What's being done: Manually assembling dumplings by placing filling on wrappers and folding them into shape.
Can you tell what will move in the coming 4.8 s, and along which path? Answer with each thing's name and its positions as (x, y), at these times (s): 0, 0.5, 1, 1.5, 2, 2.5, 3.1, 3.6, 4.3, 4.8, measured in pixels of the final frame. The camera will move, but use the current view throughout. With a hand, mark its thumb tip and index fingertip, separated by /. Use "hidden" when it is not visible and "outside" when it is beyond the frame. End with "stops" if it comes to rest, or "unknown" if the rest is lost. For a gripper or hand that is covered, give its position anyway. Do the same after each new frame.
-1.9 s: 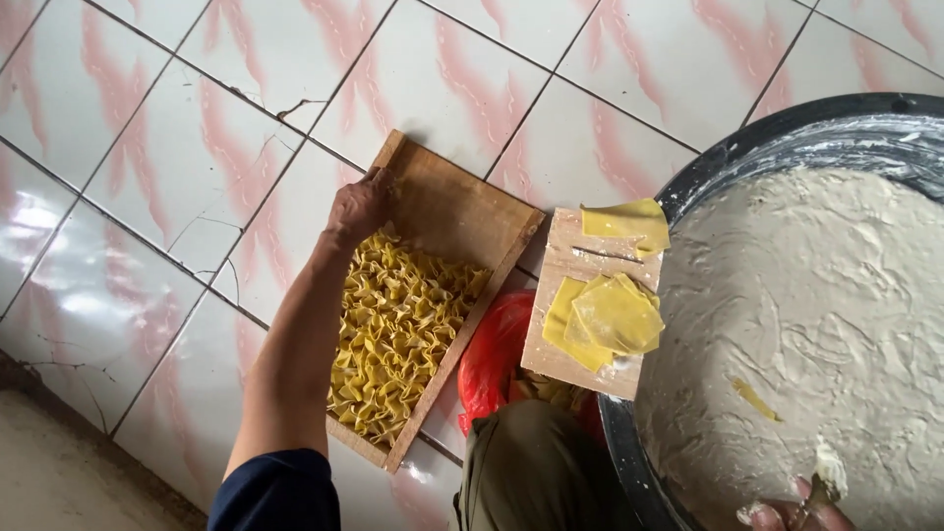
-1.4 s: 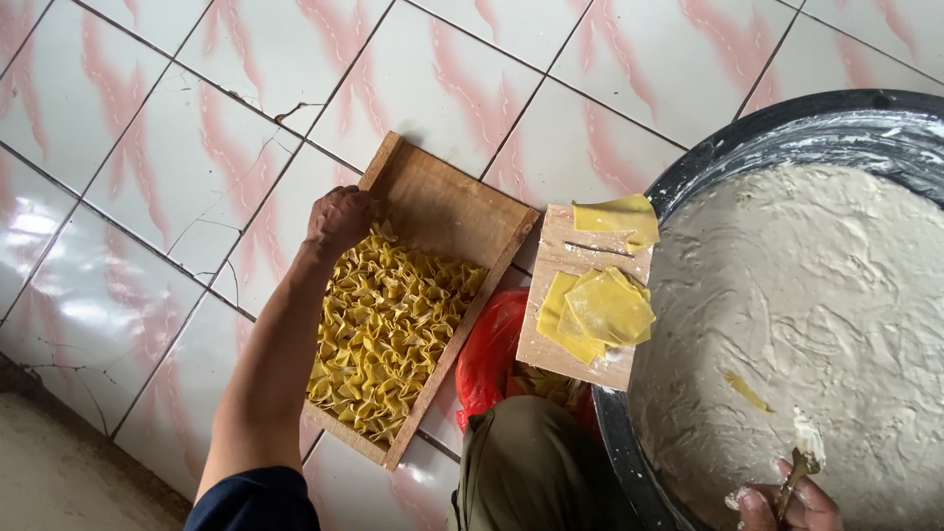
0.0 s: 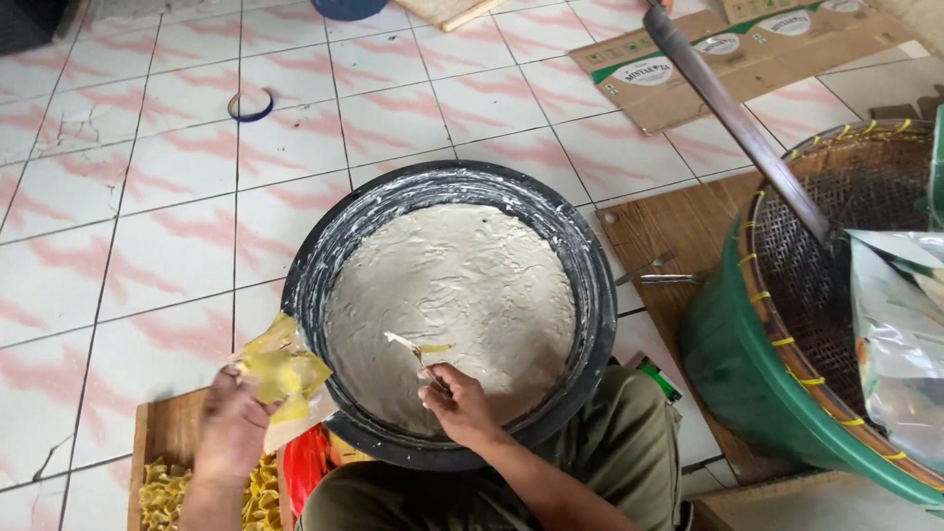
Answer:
small metal fork: (415, 351) (447, 352) (482, 325) (480, 353) (478, 381) (476, 408) (466, 349) (526, 323) (479, 336) (488, 319)
yellow dumpling wrapper: (268, 372) (431, 398) (406, 356) (366, 379) (365, 379) (355, 389) (443, 337) (441, 339) (430, 346) (451, 362)
left hand: (256, 375)/(256, 356) (414, 373)/(418, 397) (393, 347)/(394, 347) (334, 365)/(356, 365) (348, 369)/(361, 366) (331, 379)/(346, 372) (410, 336)/(428, 328) (415, 327)/(427, 324) (401, 348)/(412, 339) (439, 350)/(451, 348)
right hand: (422, 389)/(419, 374) (432, 385)/(447, 394) (501, 356)/(489, 343) (501, 397)/(488, 396) (526, 398)/(504, 397) (499, 391)/(491, 396) (493, 377)/(484, 356) (541, 353)/(538, 348) (498, 370)/(481, 353) (469, 360)/(465, 352)

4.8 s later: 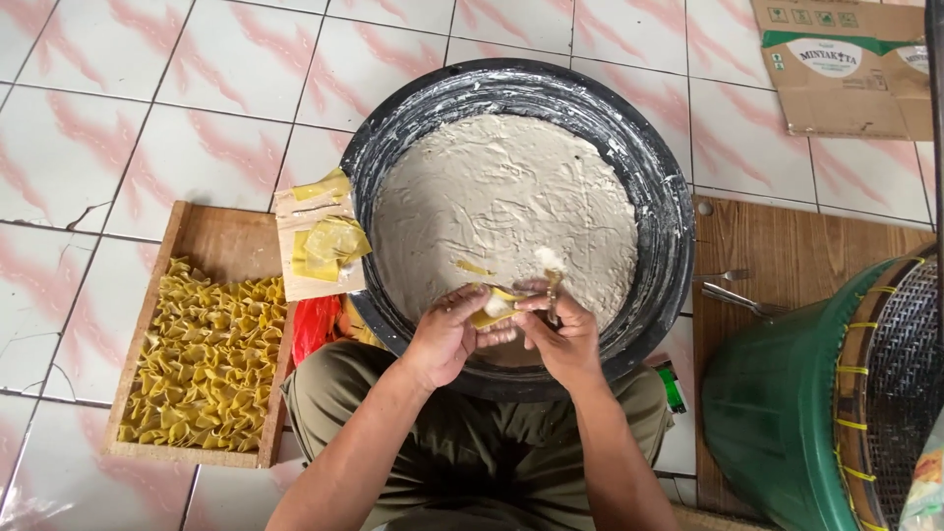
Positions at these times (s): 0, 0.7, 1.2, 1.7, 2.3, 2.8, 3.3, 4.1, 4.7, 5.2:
small metal fork: (553, 280) (567, 308) (560, 306) (474, 274) (490, 271) (509, 295) (527, 299) (471, 283) (458, 283) (494, 239)
yellow dumpling wrapper: (496, 305) (504, 322) (487, 337) hidden hidden hidden (186, 245) (189, 253) stops
yellow dumpling wrapper: hidden hidden hidden hidden hidden hidden hidden (348, 243) (322, 222) (451, 299)
left hand: (487, 287)/(499, 289) (492, 328)/(493, 316) (477, 333)/(474, 331) (410, 333)/(425, 331) (190, 269)/(200, 292) (198, 239)/(199, 242) (188, 242)/(189, 265) (335, 258)/(335, 255) (302, 210)/(311, 211) (439, 271)/(443, 290)
right hand: (516, 312)/(516, 303) (526, 326)/(524, 318) (501, 335)/(517, 309) (452, 331)/(469, 283) (478, 312)/(491, 279) (500, 308)/(500, 296) (512, 313)/(517, 326) (477, 307)/(488, 278) (473, 310)/(479, 282) (460, 282)/(466, 272)

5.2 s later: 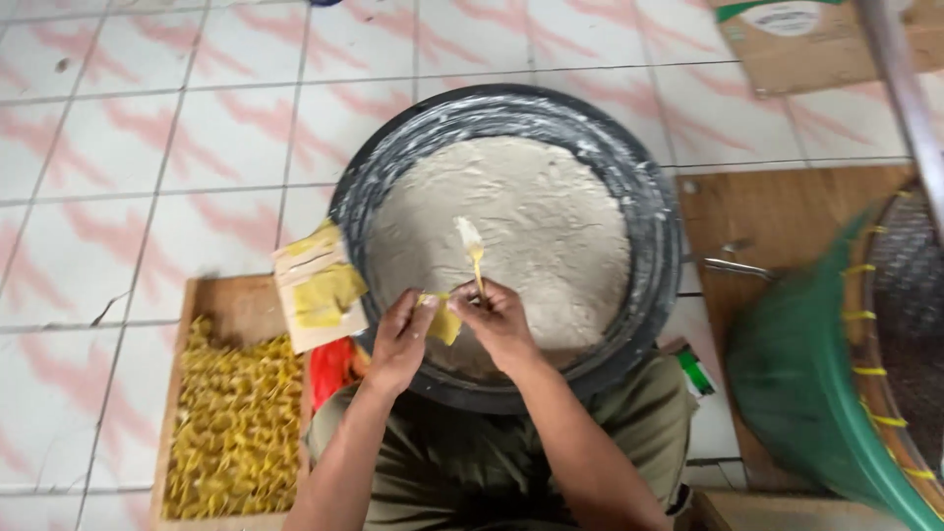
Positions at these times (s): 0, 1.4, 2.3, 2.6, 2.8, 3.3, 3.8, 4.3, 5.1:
small metal fork: (475, 255) hidden (486, 303) (495, 301) (521, 317) (525, 301) (544, 289) (549, 298) (420, 269)
yellow dumpling wrapper: (444, 320) (402, 312) (457, 298) (461, 279) (466, 283) (485, 320) (489, 317) (483, 333) hidden
left hand: (427, 296)/(435, 313) (384, 297)/(399, 299) (422, 289)/(446, 285) (431, 272)/(450, 268) (432, 274)/(450, 272) (469, 297)/(478, 300) (477, 333)/(470, 316) (470, 332)/(468, 332) (373, 352)/(388, 347)
right hand: (450, 302)/(454, 291) (536, 366)/(527, 364) (506, 348)/(502, 320) (517, 337)/(507, 318) (551, 335)/(540, 324) (504, 322)/(504, 312) (508, 319)/(510, 307) (493, 334)/(506, 306) (409, 337)/(414, 291)

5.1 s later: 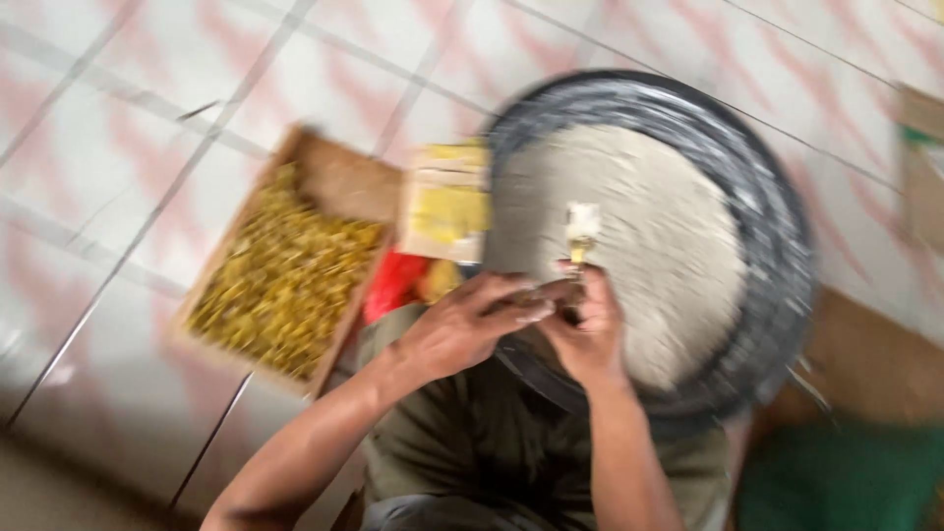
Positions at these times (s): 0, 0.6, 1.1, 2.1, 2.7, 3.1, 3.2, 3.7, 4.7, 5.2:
small metal fork: (578, 248) (339, 201) (360, 202) (524, 209) (646, 263) (622, 241) (612, 254) (607, 284) hidden hidden
yellow dumpling wrapper: hidden hidden hidden hidden (467, 215) (563, 300) (579, 337) (579, 348) (521, 265) (506, 272)
left hand: (514, 307)/(541, 313) (241, 191)/(249, 188) (308, 188)/(307, 188) (444, 239)/(451, 222) (448, 217)/(451, 220) (565, 279)/(550, 280) (577, 311)/(564, 313) (587, 324)/(565, 330) (521, 253)/(520, 258) (496, 255)/(500, 258)
right hand: (531, 305)/(559, 265) (330, 243)/(333, 229) (348, 238)/(347, 227) (500, 247)/(497, 226) (617, 298)/(616, 283) (589, 289)/(600, 260) (593, 303)/(596, 282) (602, 325)/(603, 322) (563, 366)/(555, 347) (584, 376)/(578, 363)

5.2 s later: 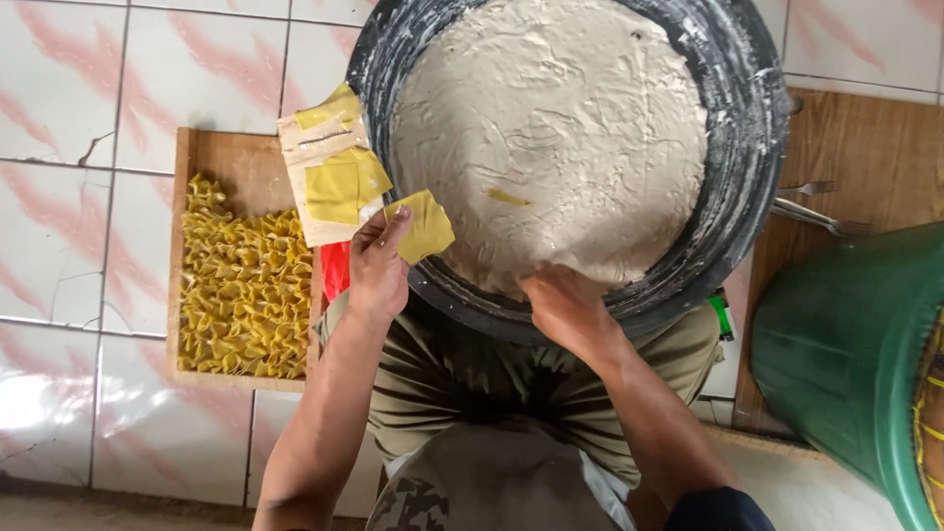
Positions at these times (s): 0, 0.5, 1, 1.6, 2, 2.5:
small metal fork: hidden (510, 300) (507, 247) (584, 248) (591, 221) (607, 231)
yellow dumpling wrapper: (419, 227) (410, 233) (494, 218) (495, 228) (519, 270) (533, 259)
left hand: (400, 214)/(409, 214) (386, 220)/(396, 217) (446, 203)/(472, 198) (464, 204)/(479, 208) (502, 244)/(524, 247) (517, 275)/(512, 261)
right hand: (535, 302)/(529, 288) (537, 299)/(526, 294) (523, 286)/(522, 259) (571, 270)/(572, 261) (551, 260)/(552, 247) (550, 258)/(556, 242)

